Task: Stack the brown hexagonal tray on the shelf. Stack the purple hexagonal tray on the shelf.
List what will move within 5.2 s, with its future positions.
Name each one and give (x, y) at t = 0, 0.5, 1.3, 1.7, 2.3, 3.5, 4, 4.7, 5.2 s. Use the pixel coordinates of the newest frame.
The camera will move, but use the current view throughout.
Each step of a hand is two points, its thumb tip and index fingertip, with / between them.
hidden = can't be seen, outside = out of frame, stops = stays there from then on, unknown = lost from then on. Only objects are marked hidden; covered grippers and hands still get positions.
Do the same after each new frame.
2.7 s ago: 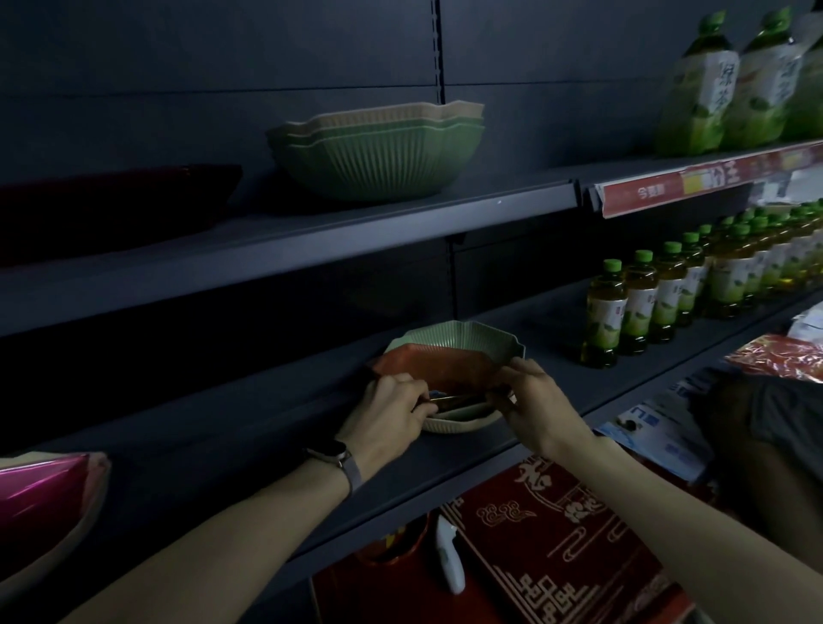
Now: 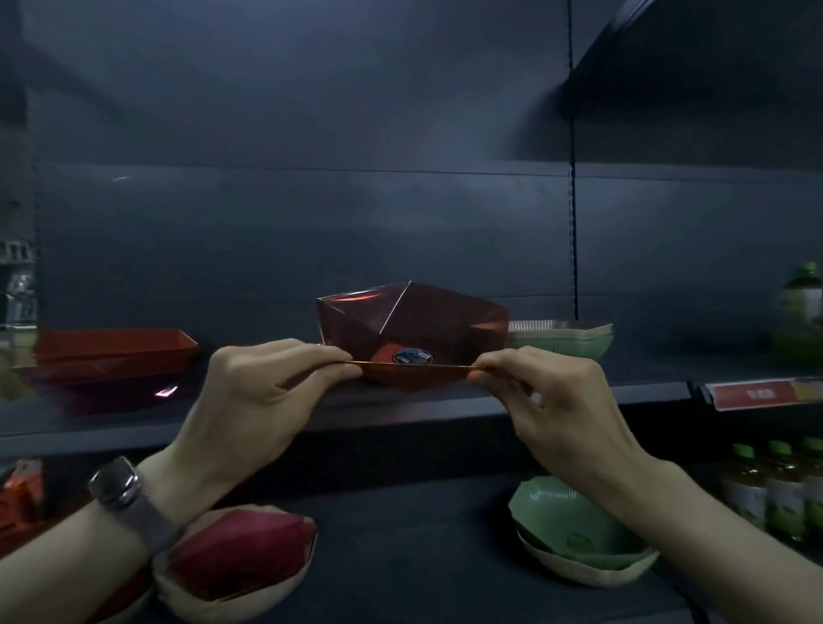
brown translucent hexagonal tray: (411, 335) (390, 306) (395, 356) (398, 358) (403, 357) (395, 363) stops
purple translucent hexagonal tray: (242, 551) (242, 551) (242, 551) (242, 551) (242, 551) (242, 551) (251, 554) (260, 548) (283, 552)
left hand: (346, 369)/(349, 362) (354, 314)/(352, 315) (371, 339)/(359, 347) (369, 348)/(358, 360) (368, 354)/(368, 353) (193, 554)/(212, 543) (213, 583)/(220, 545) (242, 572)/(246, 575) (214, 592)/(214, 593)
right hand: (478, 374)/(476, 365) (445, 317)/(444, 315) (433, 341)/(434, 346) (435, 350)/(435, 343) (439, 352)/(441, 349) (295, 534)/(292, 534) (271, 562)/(280, 517) (273, 560)/(286, 534) (327, 578)/(320, 552)

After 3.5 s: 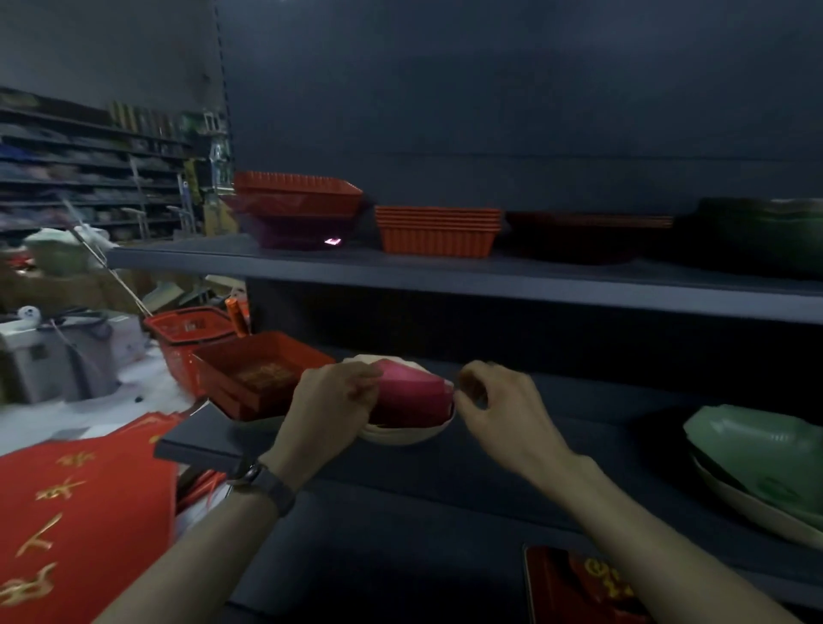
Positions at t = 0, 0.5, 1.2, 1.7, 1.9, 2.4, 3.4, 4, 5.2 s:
purple translucent hexagonal tray: (409, 391) (392, 392) (398, 386) (416, 397) (443, 415) (490, 434) (671, 160) (636, 122) (588, 228)
left hand: (365, 384)/(380, 379) (375, 411)/(380, 383) (399, 410)/(402, 413) (382, 420)/(382, 420) (398, 438)/(399, 438) (422, 449)/(428, 448) (541, 86)/(532, 78) (571, 97)/(569, 95) (550, 206)/(551, 206)
right hand: (457, 392)/(454, 391) (424, 409)/(432, 373) (425, 407)/(436, 389) (483, 439)/(479, 415) (496, 465)/(490, 454) (571, 498)/(568, 494) outside (746, 105)/(739, 106) (669, 211)/(657, 209)

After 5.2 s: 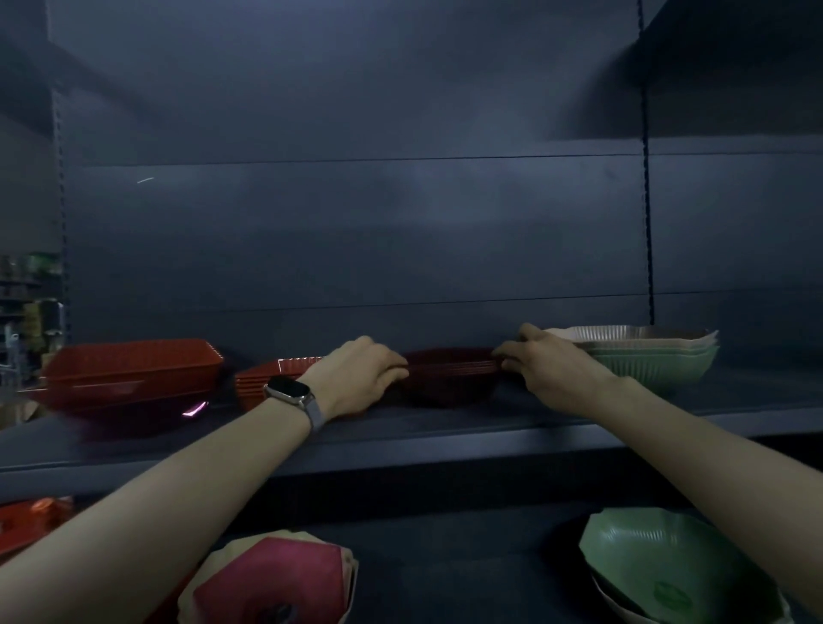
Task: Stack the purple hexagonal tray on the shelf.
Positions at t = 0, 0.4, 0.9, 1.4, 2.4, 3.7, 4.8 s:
purple translucent hexagonal tray: (270, 583) (270, 583) (270, 583) (270, 583) (275, 592) (276, 581) outside
left hand: (406, 365)/(409, 361) (397, 366)/(403, 360) (407, 385)/(410, 370) (313, 533)/(326, 536) (225, 609)/(210, 614) outside outside
right hand: (502, 360)/(494, 356) (498, 362)/(500, 362) (464, 374)/(465, 372) (346, 527)/(344, 539) (327, 583)/(341, 586) (343, 576)/(351, 572) outside

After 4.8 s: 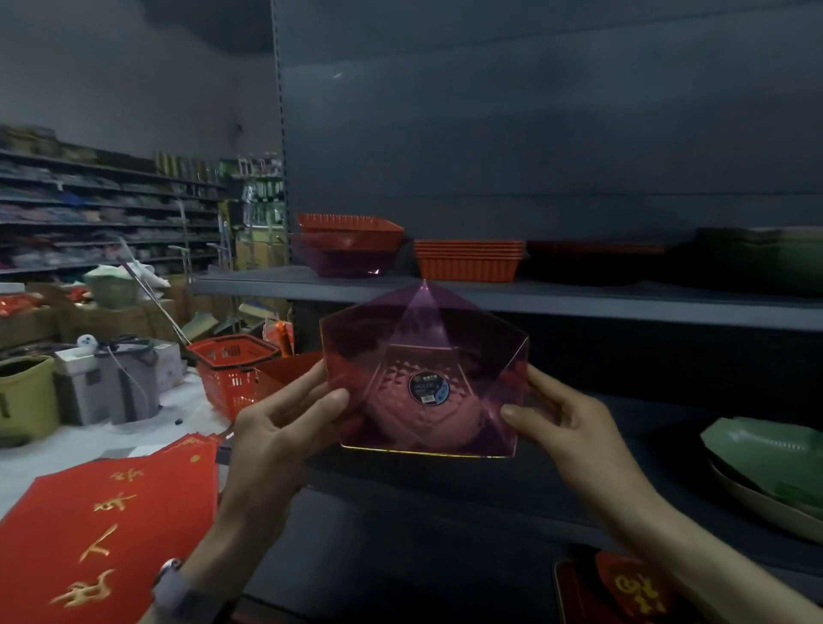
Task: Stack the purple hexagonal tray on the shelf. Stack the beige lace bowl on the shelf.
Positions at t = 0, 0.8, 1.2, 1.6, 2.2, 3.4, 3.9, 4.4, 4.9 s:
purple translucent hexagonal tray: (426, 374) (581, 209) (615, 153) (617, 181) (602, 243) (585, 255) stops
left hand: (343, 398)/(343, 356) (518, 289)/(482, 210) (557, 226)/(541, 166) (569, 207)/(569, 190) (573, 228)/(551, 251) (498, 300)/(508, 285) (405, 401)/(414, 393) (395, 411)/(386, 407) (392, 408)/(387, 427)
right hand: (502, 413)/(506, 372) (627, 302)/(659, 191) (654, 222)/(681, 129) (652, 216)/(655, 193) (632, 244)/(646, 247) (533, 303)/(528, 291) (465, 418)/(459, 402) (429, 444)/(418, 418) (423, 446)/(418, 445)

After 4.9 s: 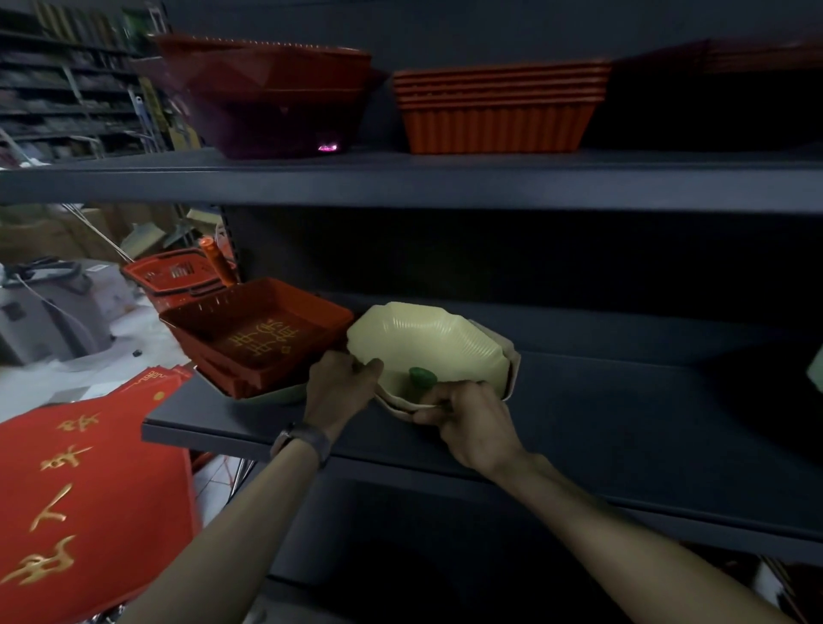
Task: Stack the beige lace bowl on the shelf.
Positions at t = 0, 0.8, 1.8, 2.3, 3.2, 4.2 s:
beige lace bowl: (427, 352) (455, 316) outside hidden hidden outside
left hand: (378, 362)/(372, 389) (375, 338)/(388, 335) outside/(749, 391) unknown
right hand: (426, 413)/(419, 412) (516, 396)/(541, 335) outside unknown

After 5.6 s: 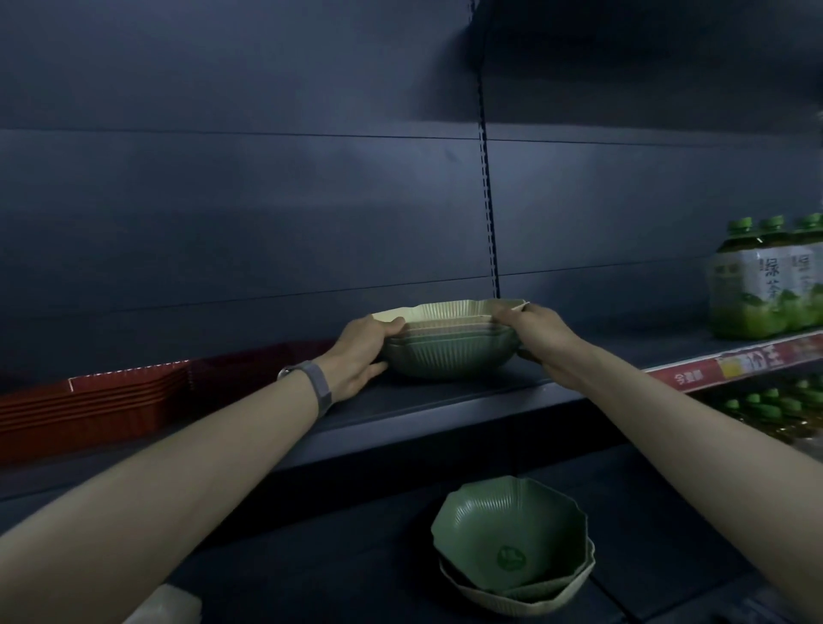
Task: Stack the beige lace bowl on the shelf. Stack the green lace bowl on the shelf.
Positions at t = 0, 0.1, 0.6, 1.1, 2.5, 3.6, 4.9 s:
beige lace bowl: (450, 319) (451, 320) (434, 333) stops
green lace bowl: (511, 535) (511, 535) (511, 535) (511, 535) (506, 541) (508, 573) (543, 427)
left hand: (405, 327)/(396, 320) (407, 326)/(404, 320) (429, 364)/(442, 343) (472, 543)/(493, 527) (493, 584)/(489, 576) (459, 615)/(460, 602) (413, 521)/(411, 482)
right hand: (491, 305)/(491, 309) (491, 306)/(497, 312) (501, 365)/(498, 346) (532, 543)/(520, 521) (559, 583)/(576, 566) (583, 619)/(589, 591) (751, 527)/(789, 504)

